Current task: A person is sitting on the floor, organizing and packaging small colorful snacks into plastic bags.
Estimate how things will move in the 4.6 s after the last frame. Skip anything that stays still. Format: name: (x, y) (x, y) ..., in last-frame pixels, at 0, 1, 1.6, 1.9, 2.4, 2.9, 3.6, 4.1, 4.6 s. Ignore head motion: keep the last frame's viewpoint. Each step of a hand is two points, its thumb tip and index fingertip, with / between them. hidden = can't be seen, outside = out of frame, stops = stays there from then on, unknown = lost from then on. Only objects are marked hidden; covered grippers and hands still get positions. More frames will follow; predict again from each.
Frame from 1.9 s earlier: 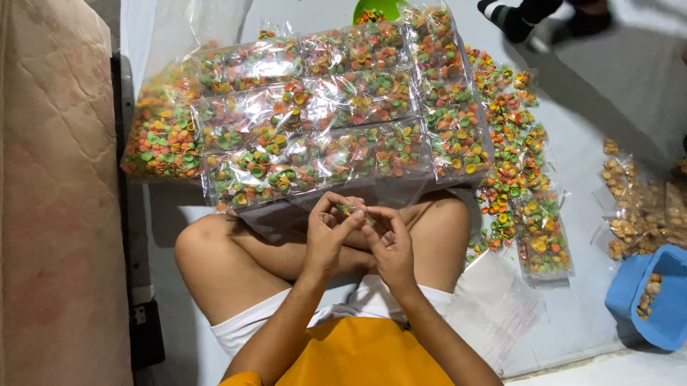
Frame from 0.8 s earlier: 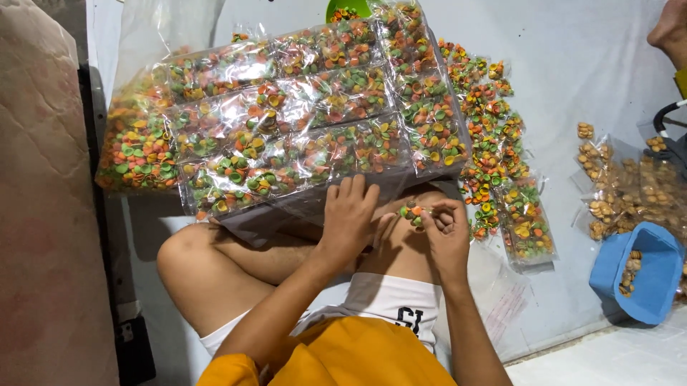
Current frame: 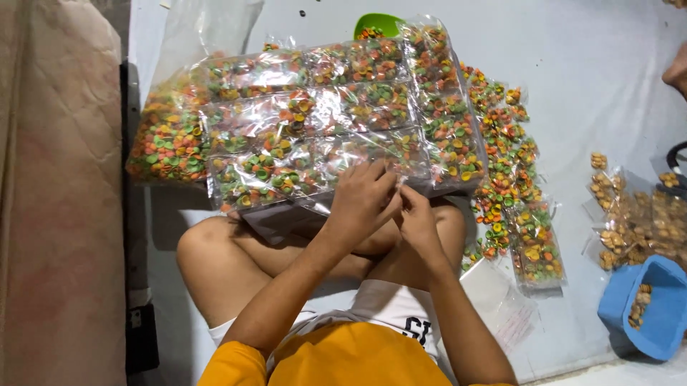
small packet of colorful snacks: (391, 174) (299, 163) hidden hidden hidden hidden hidden hidden hidden
long clear plastic bag with snack packets: (338, 155) (313, 161) (322, 161) (318, 164) (317, 163) (319, 161) (330, 168) (323, 179) (323, 179)
left hand: (400, 193)/(389, 189) (368, 203)/(365, 194) (306, 183)/(296, 150) (307, 185)/(295, 151) (307, 187)/(301, 156) (308, 188)/(302, 157) (310, 193)/(309, 161) (281, 250)/(287, 233) (275, 266)/(273, 253)
right hand: (386, 200)/(384, 194) (305, 182)/(294, 169) (314, 183)/(294, 160) (332, 186)/(307, 167) (331, 198)/(294, 169) (367, 213)/(340, 193) (420, 240)/(411, 230) (492, 211)/(485, 204) (481, 138)/(483, 132)

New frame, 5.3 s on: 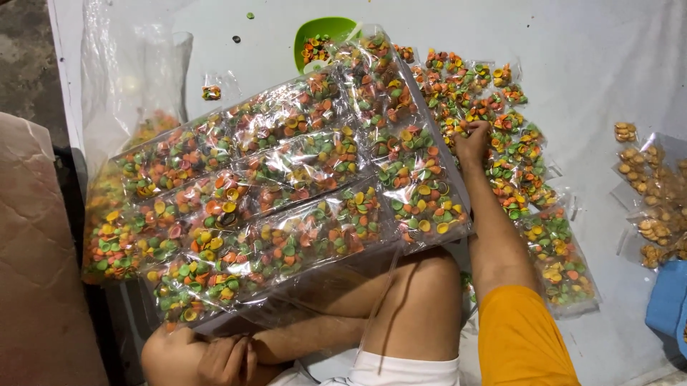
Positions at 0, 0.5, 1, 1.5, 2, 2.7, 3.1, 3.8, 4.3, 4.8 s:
small packet of colorful snacks: (462, 128) (481, 134) (501, 242) outside outside outside outside outside (290, 379) outside
left hand: (251, 345)/(247, 335) (248, 349)/(244, 340) (248, 370)/(243, 362) outside/(279, 378) outside outside outside/(281, 383) outside/(276, 385) outside/(278, 378) outside/(292, 385)
right hand: (455, 132)/(473, 124) (474, 133)/(488, 121) (513, 258)/(536, 238) outside/(295, 373) outside outside outside outside/(295, 372) outside/(299, 367) outside

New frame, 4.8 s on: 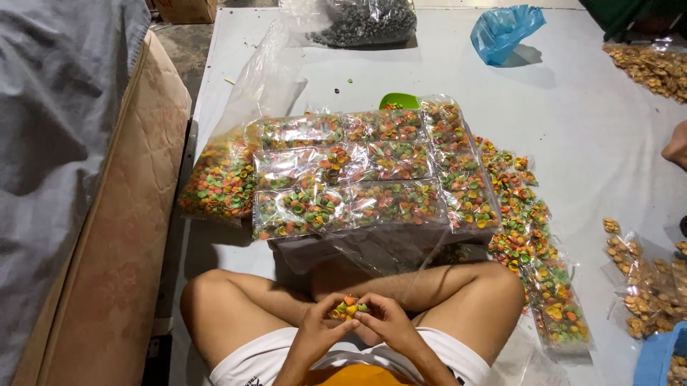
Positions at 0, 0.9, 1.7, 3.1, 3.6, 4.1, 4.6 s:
small packet of colorful snacks: (348, 308) (342, 302) (343, 300) (444, 258) (423, 259) (385, 226) (343, 190)
long clear plastic bag with snack packets: (354, 211) (354, 211) (354, 211) (357, 207) (356, 202) (348, 197) (345, 197)
left hand: (354, 326)/(350, 305) (353, 311)/(345, 299) (347, 301)/(345, 294) (413, 260)/(409, 246) (411, 237)/(404, 236) (410, 222)/(401, 219) (412, 229)/(410, 223)
right hand: (358, 318)/(355, 313) (354, 319)/(352, 303) (349, 318)/(346, 298) (453, 259)/(453, 248) (432, 255)/(437, 240) (397, 246)/(394, 242) (358, 196)/(348, 184)

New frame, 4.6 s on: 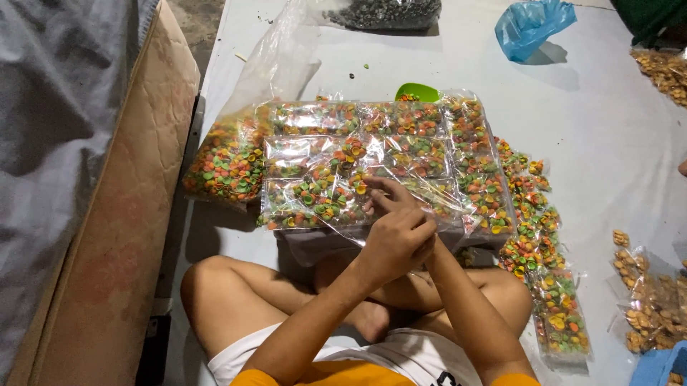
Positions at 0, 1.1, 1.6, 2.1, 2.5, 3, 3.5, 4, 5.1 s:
long clear plastic bag with snack packets: (363, 195) (363, 206) stops
left hand: (432, 236)/(431, 230) (366, 205)/(362, 182) (364, 205)/(359, 176) (368, 209)/(363, 185) (368, 207)/(363, 185) (368, 201)/(358, 176) (368, 204)/(366, 177) (369, 206)/(365, 184) (369, 203)/(361, 182)
right hand: (375, 194)/(365, 180) (363, 199)/(355, 179) (370, 202)/(363, 182) (369, 208)/(368, 174) (379, 216)/(381, 183) (438, 214)/(418, 197) (462, 217)/(437, 206) (442, 221)/(431, 225) (543, 237)/(543, 236)

